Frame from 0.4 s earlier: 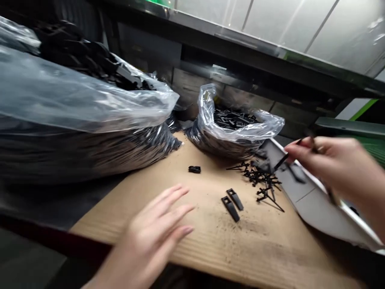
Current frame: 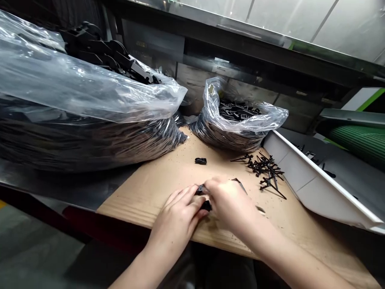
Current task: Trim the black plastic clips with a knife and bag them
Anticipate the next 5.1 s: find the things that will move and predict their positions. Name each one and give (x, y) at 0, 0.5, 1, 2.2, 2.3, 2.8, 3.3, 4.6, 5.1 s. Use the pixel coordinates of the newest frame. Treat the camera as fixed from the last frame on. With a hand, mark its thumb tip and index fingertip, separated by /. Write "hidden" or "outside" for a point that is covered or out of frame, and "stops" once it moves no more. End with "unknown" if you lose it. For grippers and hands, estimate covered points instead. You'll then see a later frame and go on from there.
utility knife: (294, 192) (262, 221) (268, 228) (255, 233) (257, 233) (267, 234) (259, 224) (262, 250) (250, 226)
black plastic clip: (206, 206) (204, 207) (242, 221) (244, 229) (245, 226) (245, 222) (246, 225) (245, 224) (241, 217)
tapered black plastic lever: (257, 176) (222, 191) (224, 189) stops
black plastic sprue: (256, 169) (229, 189) hidden hidden hidden hidden hidden hidden hidden
left hand: (202, 209)/(205, 197) (203, 211)/(205, 200) (243, 229)/(251, 220) (238, 230)/(250, 222) (239, 229)/(250, 222) (246, 228)/(247, 209) (246, 227)/(256, 221) (244, 230)/(251, 219) (245, 226)/(251, 221)
right hand: (203, 192)/(205, 197) (241, 180)/(238, 184) (269, 232)/(260, 215) (257, 239)/(260, 262) (259, 245)/(260, 269) (270, 249)/(262, 230) (268, 239)/(259, 227) (259, 250)/(250, 259) (254, 240)/(248, 225)

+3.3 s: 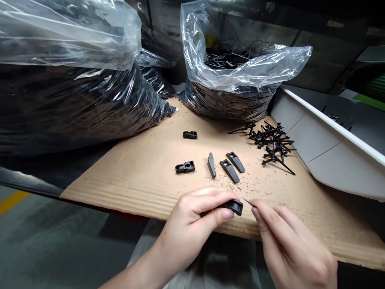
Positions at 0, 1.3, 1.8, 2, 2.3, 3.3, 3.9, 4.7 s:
utility knife: (251, 206) (250, 239) (240, 207) (239, 207) (256, 199) (245, 219) (263, 261) (247, 213)
black plastic clip: (233, 207) (232, 206) (229, 198) (229, 199) (230, 200) (234, 217) stops
left hand: (233, 210)/(247, 203) (231, 213)/(241, 200) (232, 209)/(241, 202) (232, 207)/(239, 204) (234, 212)/(239, 199) (219, 215)/(242, 211) (231, 217)/(244, 210) (237, 220)/(250, 215)
right hand: (261, 222)/(251, 209) (246, 240)/(235, 247) (243, 222)/(237, 206) (242, 219)/(232, 207) (254, 210)/(245, 198) (246, 228)/(243, 248) (244, 227)/(236, 245) (246, 220)/(237, 226)

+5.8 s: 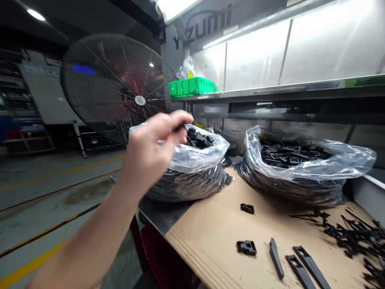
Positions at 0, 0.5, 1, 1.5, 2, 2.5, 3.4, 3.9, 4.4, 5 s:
black plastic clip: (246, 248) (249, 243) outside outside outside outside outside outside outside outside
left hand: (191, 137)/(198, 125) (255, 250)/(253, 245) outside outside outside outside outside outside outside outside

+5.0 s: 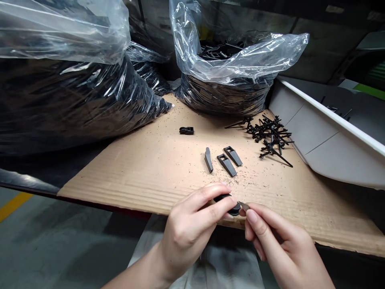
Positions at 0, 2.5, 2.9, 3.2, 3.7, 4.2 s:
utility knife: (245, 209) hidden (248, 201) (239, 203) (237, 201) hidden
black plastic clip: (186, 130) (184, 128) (215, 194) (224, 198) stops
left hand: (218, 211)/(237, 204) (197, 129)/(197, 123) (213, 196)/(223, 184) (220, 201)/(233, 193) (219, 202)/(233, 194) (220, 199)/(233, 191)

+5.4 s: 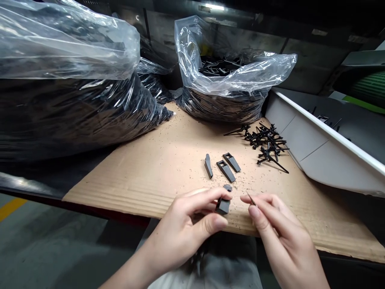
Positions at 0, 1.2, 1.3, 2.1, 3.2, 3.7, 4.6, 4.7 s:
utility knife: (252, 201) (235, 233) (233, 236) (237, 211) (247, 228) (246, 218) (244, 205) (244, 203)
black plastic clip: (224, 201) (223, 208) (223, 208) (225, 212) (220, 204) hidden hidden hidden
tapered black plastic lever: (208, 166) (208, 166) (208, 166) (208, 166) (208, 166) (208, 166) (211, 182) (217, 190)
left hand: (225, 213)/(233, 202) (221, 209)/(233, 206) (220, 209)/(233, 206) (217, 211)/(234, 210) (223, 210)/(232, 197) unknown
right hand: (250, 211)/(239, 202) (231, 228)/(232, 255) (233, 232)/(231, 256) (233, 216)/(240, 242) (234, 222)/(229, 205) unknown

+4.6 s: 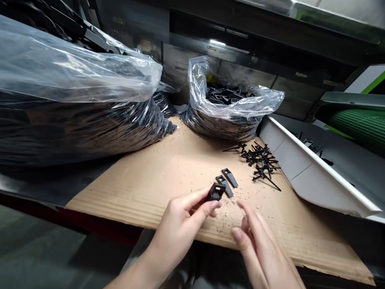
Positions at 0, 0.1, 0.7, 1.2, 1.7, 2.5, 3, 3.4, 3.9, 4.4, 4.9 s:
utility knife: (242, 219) (242, 218) (256, 235) (266, 232) (263, 240) (246, 218) (274, 231) (269, 244) (252, 219) (239, 223) (244, 223)
tapered black plastic lever: (213, 195) (217, 203) (218, 212) (218, 213) (224, 222) (224, 212) (229, 219) (230, 218) (230, 214) (228, 217) (228, 218)
left hand: (218, 203)/(226, 201) (213, 208)/(221, 205) (216, 216)/(220, 216) (214, 219)/(219, 216) (223, 221)/(232, 220) (231, 216)/(237, 222) (231, 221)/(242, 229) (229, 220)/(239, 232) (227, 217)/(241, 210) (230, 221)/(242, 214) (232, 223)/(243, 215)
right hand: (235, 225)/(235, 203) (243, 225)/(237, 209) (233, 221)/(227, 218) (233, 206)/(231, 213) (239, 222)/(239, 242) (249, 231)/(242, 216) (248, 221)/(243, 213) (243, 232)/(236, 225) (254, 227)/(246, 222) (242, 235)/(235, 230) (247, 238)/(239, 230)

